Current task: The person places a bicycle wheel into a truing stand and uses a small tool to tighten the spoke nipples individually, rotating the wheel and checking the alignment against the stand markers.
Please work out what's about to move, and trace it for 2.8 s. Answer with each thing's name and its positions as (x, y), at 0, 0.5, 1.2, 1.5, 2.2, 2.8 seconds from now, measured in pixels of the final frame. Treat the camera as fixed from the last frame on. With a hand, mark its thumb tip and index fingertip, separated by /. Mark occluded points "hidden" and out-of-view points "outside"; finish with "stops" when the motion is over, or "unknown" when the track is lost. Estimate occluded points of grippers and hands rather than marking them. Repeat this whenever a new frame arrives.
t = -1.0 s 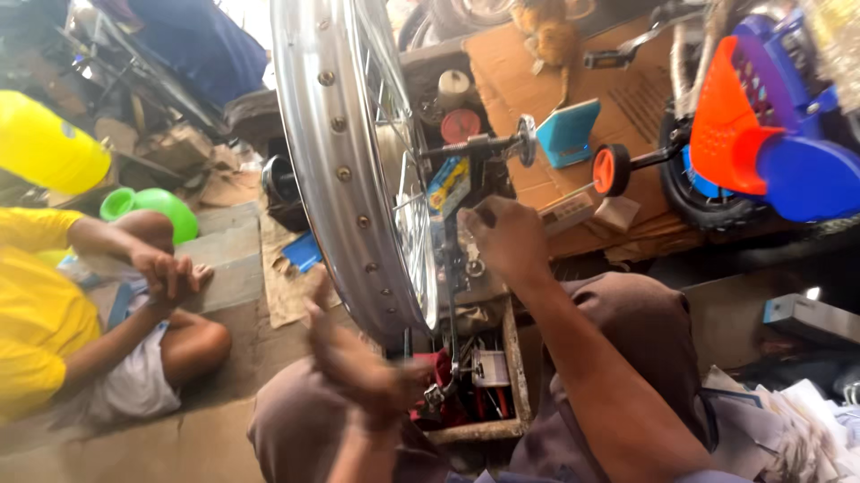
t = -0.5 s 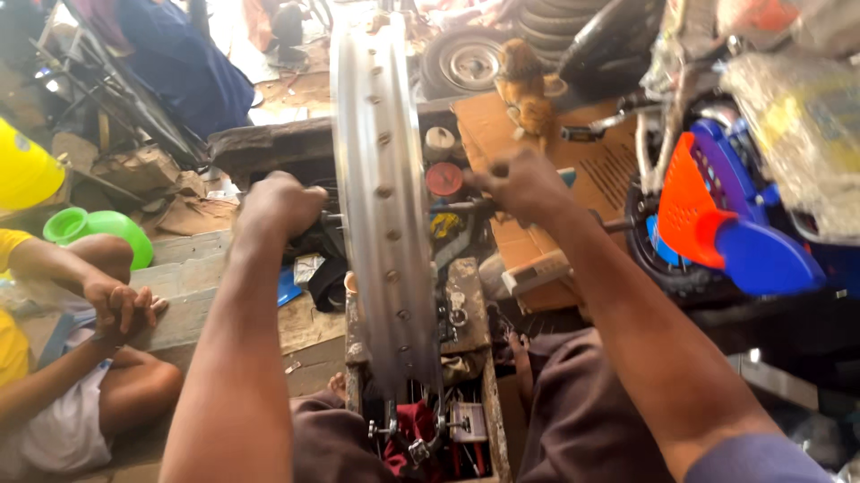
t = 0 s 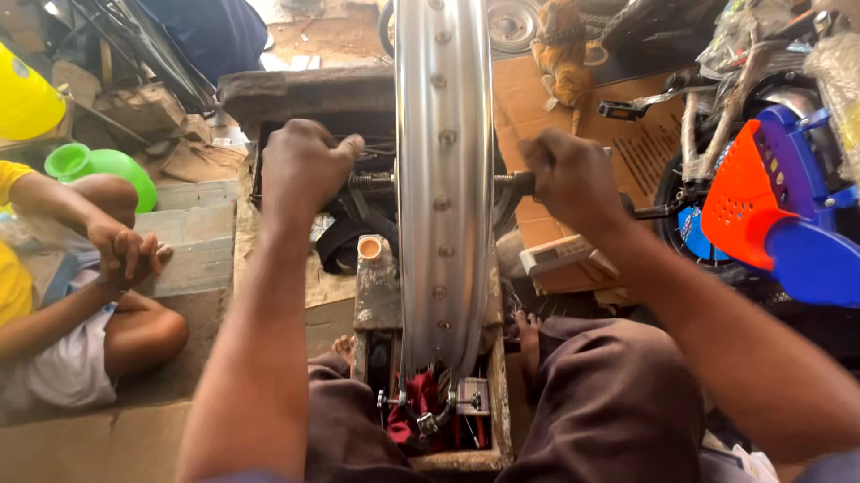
silver spoked wheel: (443, 181) (441, 206) (434, 196) (409, 205) (449, 220) (442, 217)
left hand: (353, 142)/(328, 153) (340, 135)/(326, 164) (356, 145)/(323, 158) (331, 148)/(327, 166) (335, 97)/(342, 131) (460, 102)/(463, 85)
right hand: (521, 143)/(538, 155) (515, 158)/(535, 175) (515, 135)/(550, 174) (515, 143)/(524, 183) (560, 163)/(539, 171) (589, 164)/(553, 179)

